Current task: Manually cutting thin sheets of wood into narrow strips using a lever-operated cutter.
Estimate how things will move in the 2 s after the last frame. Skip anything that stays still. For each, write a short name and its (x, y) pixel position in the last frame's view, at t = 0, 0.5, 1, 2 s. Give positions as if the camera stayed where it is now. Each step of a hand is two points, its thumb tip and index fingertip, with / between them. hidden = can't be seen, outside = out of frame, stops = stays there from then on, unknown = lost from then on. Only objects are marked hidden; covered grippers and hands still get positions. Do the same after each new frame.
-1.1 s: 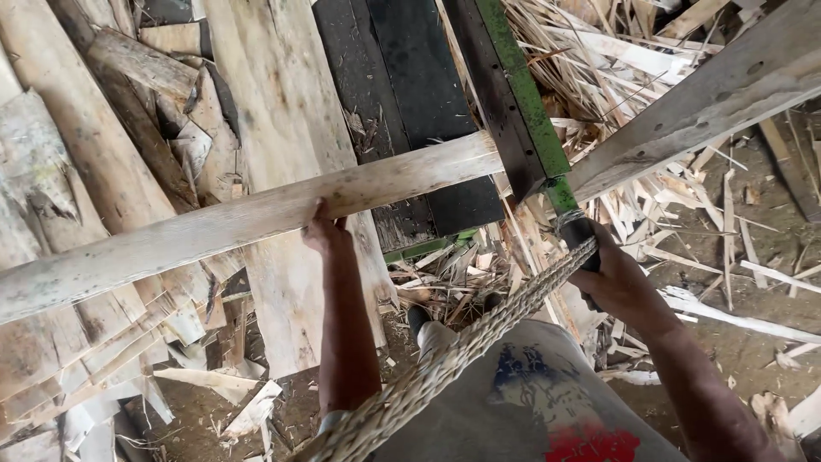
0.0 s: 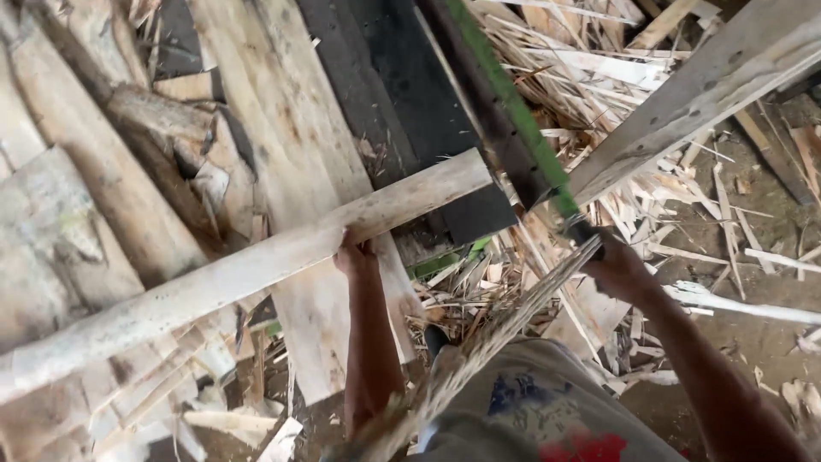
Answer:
long narrow pale wood strip: (244, 272) (310, 287) (204, 360) hidden
green cutter lever with blade: (511, 113) (505, 67) hidden hidden
left hand: (346, 229)/(344, 226) (365, 290)/(363, 286) (323, 338)/(322, 334) (204, 427)/(210, 414)
right hand: (577, 267)/(583, 239) (550, 266)/(542, 254) unknown

